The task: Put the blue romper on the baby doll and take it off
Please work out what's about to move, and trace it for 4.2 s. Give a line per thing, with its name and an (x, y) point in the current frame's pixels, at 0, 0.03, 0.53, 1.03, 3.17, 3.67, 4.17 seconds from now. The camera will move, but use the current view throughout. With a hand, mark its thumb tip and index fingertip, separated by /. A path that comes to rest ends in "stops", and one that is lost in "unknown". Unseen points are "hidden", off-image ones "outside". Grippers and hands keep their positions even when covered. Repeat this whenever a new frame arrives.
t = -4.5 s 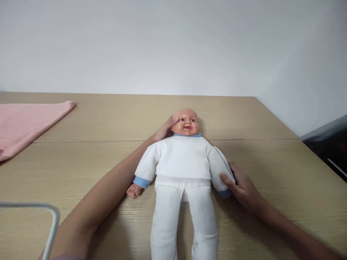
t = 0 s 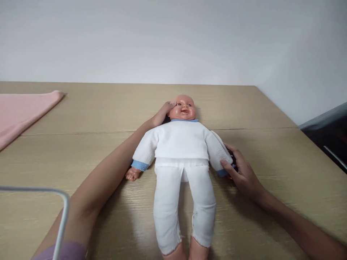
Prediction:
left hand: (176, 101)/(183, 107) (176, 101)/(183, 107) (172, 101)/(180, 107) (151, 105)/(155, 108) outside/(194, 236) (185, 256)/(186, 230) outside/(183, 250)
right hand: (221, 160)/(221, 146) (221, 160)/(220, 146) (220, 159)/(221, 146) (243, 159)/(239, 164) unknown

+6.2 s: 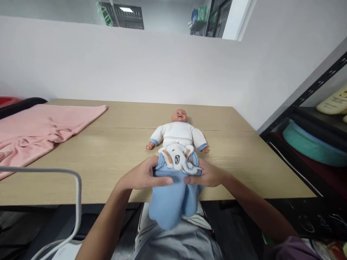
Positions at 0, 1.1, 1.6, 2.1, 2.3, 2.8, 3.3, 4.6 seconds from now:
blue romper with elephant print: (176, 184) (177, 159) (177, 163) (175, 165) (175, 167) (176, 177) (174, 176) (176, 179)
left hand: (176, 182)/(177, 169) (169, 149)/(172, 153) (169, 155)/(173, 161) (164, 160)/(163, 170) (169, 165)/(164, 175) (167, 176)/(166, 166) (167, 175)/(165, 171) (167, 177)/(165, 169)
right hand: (181, 184)/(179, 175) (181, 156)/(171, 151) (183, 159)/(175, 160) unknown

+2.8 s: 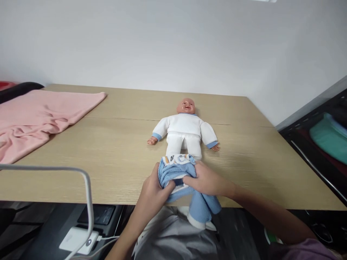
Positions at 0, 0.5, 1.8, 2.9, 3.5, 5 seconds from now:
blue romper with elephant print: (182, 181) (179, 179) (181, 183) (183, 188) (185, 184) (188, 174)
left hand: (172, 179)/(170, 166) (171, 177)/(168, 171) (172, 179)/(169, 170) (176, 189)/(173, 179) (173, 186)/(173, 173) (166, 172)/(165, 165)
right hand: (181, 178)/(177, 177) (182, 179)/(187, 181) (182, 186)/(175, 176) (181, 188)/(180, 179) (190, 186)/(184, 175) (195, 172)/(191, 161)

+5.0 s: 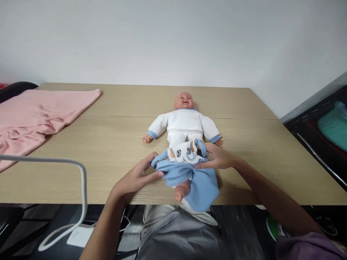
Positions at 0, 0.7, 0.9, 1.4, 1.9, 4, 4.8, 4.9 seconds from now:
blue romper with elephant print: (188, 172) (193, 177) (192, 177) (196, 174) (194, 170) (191, 160) stops
left hand: (164, 171)/(163, 164) (200, 171)/(197, 156) (198, 173)/(196, 161) (190, 172)/(190, 168) (195, 166)/(199, 165) (183, 169)/(196, 160) (178, 170)/(192, 164) (178, 173)/(190, 166)
right hand: (195, 170)/(190, 159) (215, 175)/(208, 165) (210, 178)/(208, 170) (209, 173)/(211, 170) (203, 183)/(217, 172) (209, 161)/(203, 170) (214, 168)/(206, 175) (214, 170)/(207, 177)

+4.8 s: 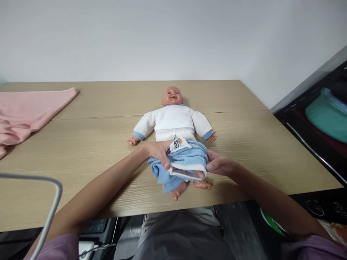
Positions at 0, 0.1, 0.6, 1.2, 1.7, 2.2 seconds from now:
blue romper with elephant print: (181, 162) (181, 163) (181, 164) (188, 179) (191, 182) (193, 181)
left hand: (166, 176)/(184, 165) (168, 179)/(183, 168) (184, 169)/(186, 167) (193, 176)/(198, 168) (191, 186)/(196, 176) unknown
right hand: (208, 169)/(200, 176) (208, 172)/(201, 178) (192, 176)/(197, 173) (193, 188)/(198, 171) (209, 195)/(211, 191) (210, 186)/(210, 175)

